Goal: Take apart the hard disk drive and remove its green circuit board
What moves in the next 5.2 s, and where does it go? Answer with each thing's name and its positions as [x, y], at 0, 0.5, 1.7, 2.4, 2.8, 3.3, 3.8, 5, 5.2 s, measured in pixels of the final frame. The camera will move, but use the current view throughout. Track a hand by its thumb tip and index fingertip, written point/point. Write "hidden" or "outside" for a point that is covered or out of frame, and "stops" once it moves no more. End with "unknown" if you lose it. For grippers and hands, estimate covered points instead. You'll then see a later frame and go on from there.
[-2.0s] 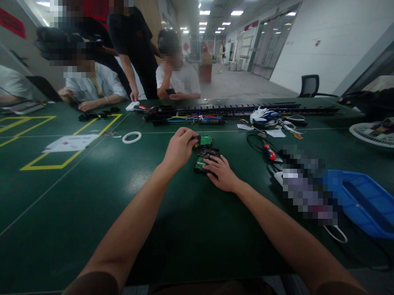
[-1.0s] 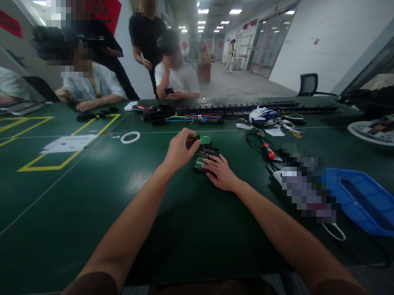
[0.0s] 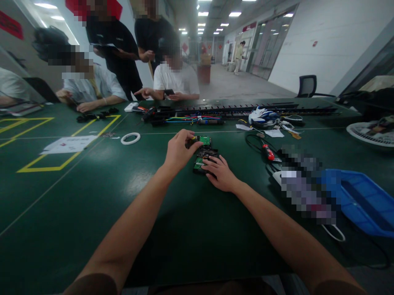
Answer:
left hand: [200, 143]/[194, 138] [193, 141]/[197, 136] [196, 140]/[196, 137] [199, 142]/[196, 136] [194, 141]/[194, 136] [198, 142]/[195, 137] [193, 141]/[195, 135] stops

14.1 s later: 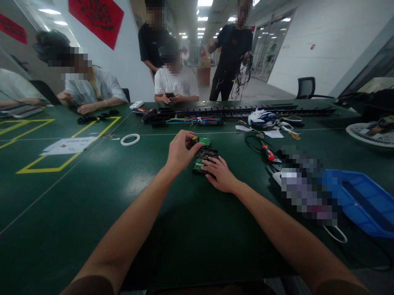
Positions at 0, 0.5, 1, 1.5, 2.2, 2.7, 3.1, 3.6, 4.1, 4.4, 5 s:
left hand: [200, 143]/[194, 137] [193, 141]/[196, 136] [192, 141]/[196, 135] [201, 144]/[198, 138] [195, 141]/[196, 135] [195, 140]/[192, 136] [190, 139]/[194, 134] [198, 141]/[194, 136] [192, 139]/[194, 136] [191, 139]/[195, 136] [198, 142]/[193, 138]

